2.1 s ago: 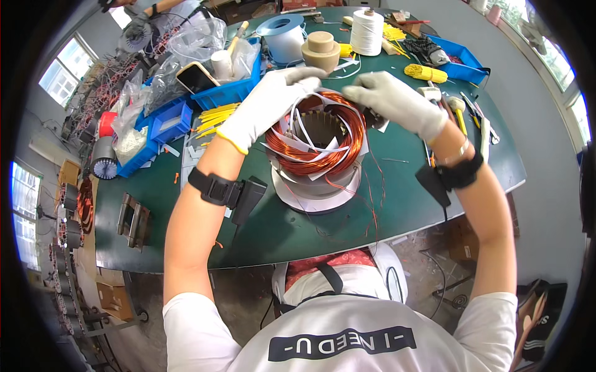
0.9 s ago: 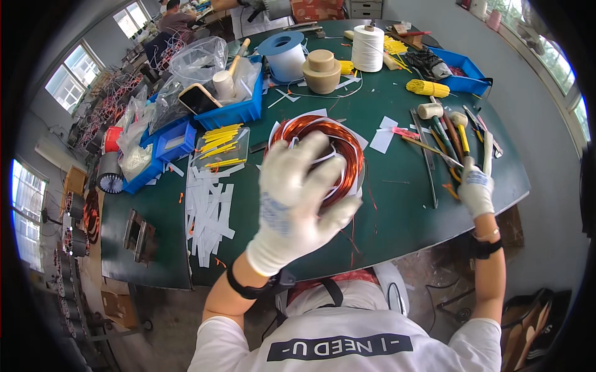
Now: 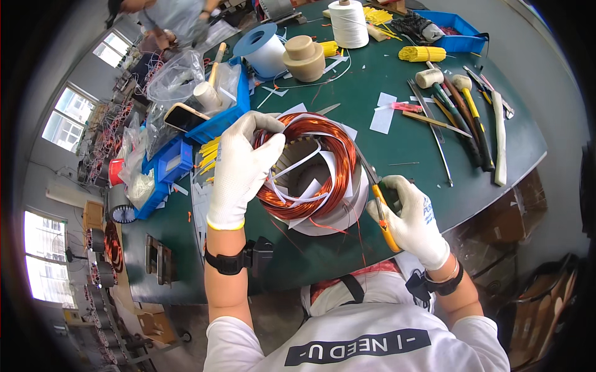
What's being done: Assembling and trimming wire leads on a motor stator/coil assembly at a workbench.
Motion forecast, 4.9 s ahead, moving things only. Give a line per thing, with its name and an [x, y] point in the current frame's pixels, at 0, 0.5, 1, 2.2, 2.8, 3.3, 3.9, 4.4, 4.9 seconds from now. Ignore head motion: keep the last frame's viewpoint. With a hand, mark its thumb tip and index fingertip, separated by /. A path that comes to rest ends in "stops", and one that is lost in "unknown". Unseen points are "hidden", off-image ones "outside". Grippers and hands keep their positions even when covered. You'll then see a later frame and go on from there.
scissors with yellow and green handles: [376, 191] [391, 175] [391, 131] [343, 105] [422, 105] [451, 194] [385, 197] [403, 149] [396, 112]
left hand: [280, 139]/[280, 130] [284, 136]/[285, 128] [296, 131]/[297, 124] [291, 133]/[291, 125] [281, 159]/[280, 152] [206, 163]/[201, 152] [292, 134]/[287, 131] [293, 133]/[292, 132] [294, 132]/[297, 128]
right hand: [368, 204]/[383, 189] [386, 197]/[404, 177] [407, 148]/[416, 114] [375, 110]/[363, 84] [428, 122]/[431, 91] [442, 208]/[449, 183] [367, 213]/[386, 212] [397, 176]/[425, 150] [414, 137]/[412, 87]

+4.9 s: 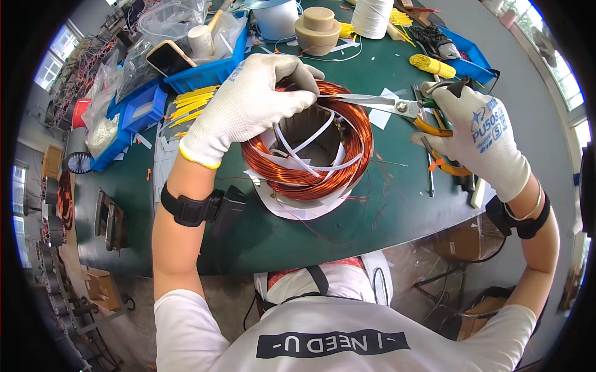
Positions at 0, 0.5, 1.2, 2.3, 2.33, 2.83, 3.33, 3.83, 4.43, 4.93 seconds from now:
scissors with yellow and green handles: [413, 113] [410, 106] [414, 113] [417, 112] [437, 119] [420, 190] [408, 205] [402, 204] [369, 185] [404, 160]
white insulation paper strip: [321, 96] [321, 96] [324, 96] [282, 63] [275, 41] hidden hidden hidden hidden hidden
left hand: [306, 100]/[309, 97] [309, 102]/[311, 98] [311, 102]/[316, 96] [255, 88]/[258, 87] [223, 100]/[227, 97] [321, 131]/[331, 83] [293, 114]/[309, 108] [265, 112]/[293, 115] [297, 104]/[294, 93] [295, 101]/[297, 98]
right hand: [422, 142]/[436, 96] [418, 128]/[432, 90] [424, 139]/[440, 103] [424, 137]/[441, 102] [440, 144]/[457, 112] [401, 209]/[421, 190] [391, 218]/[412, 213] [382, 221]/[402, 212] [355, 199]/[371, 201] [393, 181]/[418, 172]

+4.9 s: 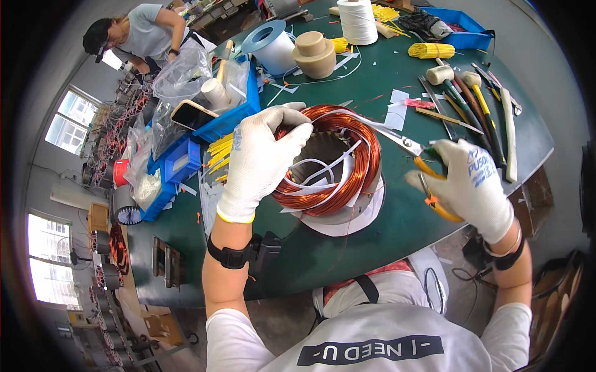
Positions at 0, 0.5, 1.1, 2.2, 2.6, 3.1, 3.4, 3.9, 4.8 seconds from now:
motor stator with copper windings: [327, 169] [322, 168] [327, 166] [325, 169] [325, 170] [323, 169] [320, 169] [320, 170] [317, 181]
scissors with yellow and green handles: [417, 155] [402, 122] [373, 103] [404, 186] [413, 154] [414, 129] [406, 120] [372, 95] [449, 164]
left hand: [303, 131]/[305, 127] [310, 126]/[310, 121] [312, 124]/[312, 119] [301, 129]/[298, 128] [301, 131]/[299, 130] [306, 124]/[305, 123] [311, 121]/[309, 119] [312, 121]/[311, 119] [347, 159]/[333, 103]
right hand: [411, 179]/[435, 163] [412, 140]/[431, 107] [399, 115]/[402, 91] [385, 208]/[410, 195] [401, 183]/[433, 167] [414, 161]/[444, 132] [414, 150]/[439, 114] [390, 105]/[392, 76] [436, 180]/[451, 164]

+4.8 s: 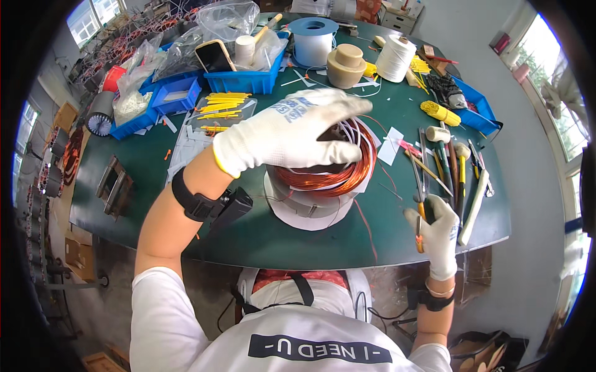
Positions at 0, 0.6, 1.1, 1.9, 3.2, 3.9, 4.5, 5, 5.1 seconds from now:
motor stator with copper windings: [319, 163] [336, 158] [328, 159] [321, 157] [321, 160] [330, 159] [326, 156] stops
scissors with yellow and green handles: [421, 205] [404, 190] [382, 186] [397, 152] [440, 220] [387, 197] [403, 173] [414, 154] [415, 150]
left hand: [355, 156]/[361, 110] [327, 120]/[328, 102] [311, 125]/[310, 110] [322, 122]/[324, 117] [211, 107]/[209, 90] [319, 121]/[317, 116] [323, 119]/[326, 116] [336, 123]/[340, 121] [336, 123]/[342, 122]
right hand: [405, 212]/[422, 205] [387, 200]/[403, 199] [370, 194]/[387, 196] [396, 173]/[423, 146] [423, 225]/[436, 222] [373, 207]/[392, 205] [387, 191]/[414, 184] [409, 179]/[438, 152] [414, 176]/[442, 148]

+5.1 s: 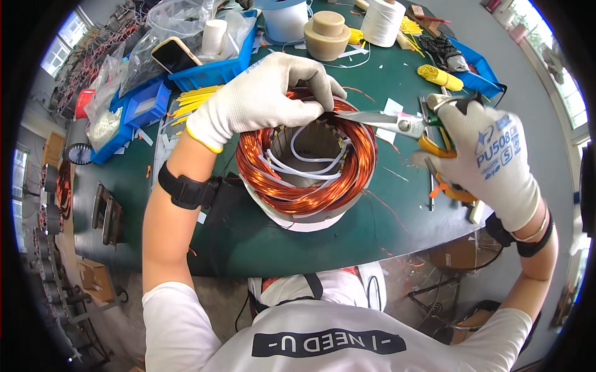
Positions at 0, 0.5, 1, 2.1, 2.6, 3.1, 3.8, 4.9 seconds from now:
motor stator with copper windings: [306, 159] [307, 165] [300, 166] [308, 176] [308, 176] [308, 176] [305, 174] [304, 168]
scissors with yellow and green handles: [419, 131] [428, 136] [419, 119] [489, 159] [458, 163] stops
left hand: [316, 113]/[324, 109] [314, 119]/[321, 118] [314, 114]/[321, 113] [93, 188]/[83, 161] unknown
right hand: [421, 164]/[451, 128] [431, 162]/[448, 116] [425, 144]/[445, 107] [479, 164]/[493, 160] [454, 161]/[469, 156] [450, 147]/[449, 139] [317, 134]/[320, 131] [329, 96]/[326, 93]

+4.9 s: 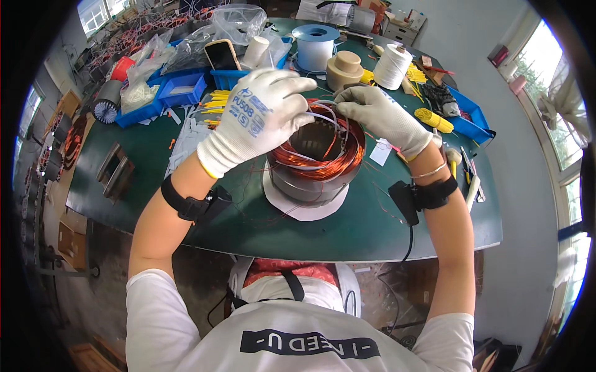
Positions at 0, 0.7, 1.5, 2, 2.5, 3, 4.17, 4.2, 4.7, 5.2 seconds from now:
left hand: [304, 120]/[297, 111] [305, 108]/[307, 104] [293, 120]/[299, 120] [314, 110]/[316, 104] [305, 112]/[313, 95] [312, 110]/[315, 101] [297, 111]/[303, 103] [299, 111]/[306, 102] [290, 136]/[291, 137] [312, 131]/[303, 100]
right hand: [340, 110]/[337, 109] [338, 132]/[344, 113] [343, 108]/[338, 104] [346, 117]/[345, 111] [335, 107]/[331, 91] [333, 103]/[330, 102] [321, 110]/[324, 99] [322, 109]/[323, 100] [358, 95]/[350, 91] [328, 110]/[329, 87]

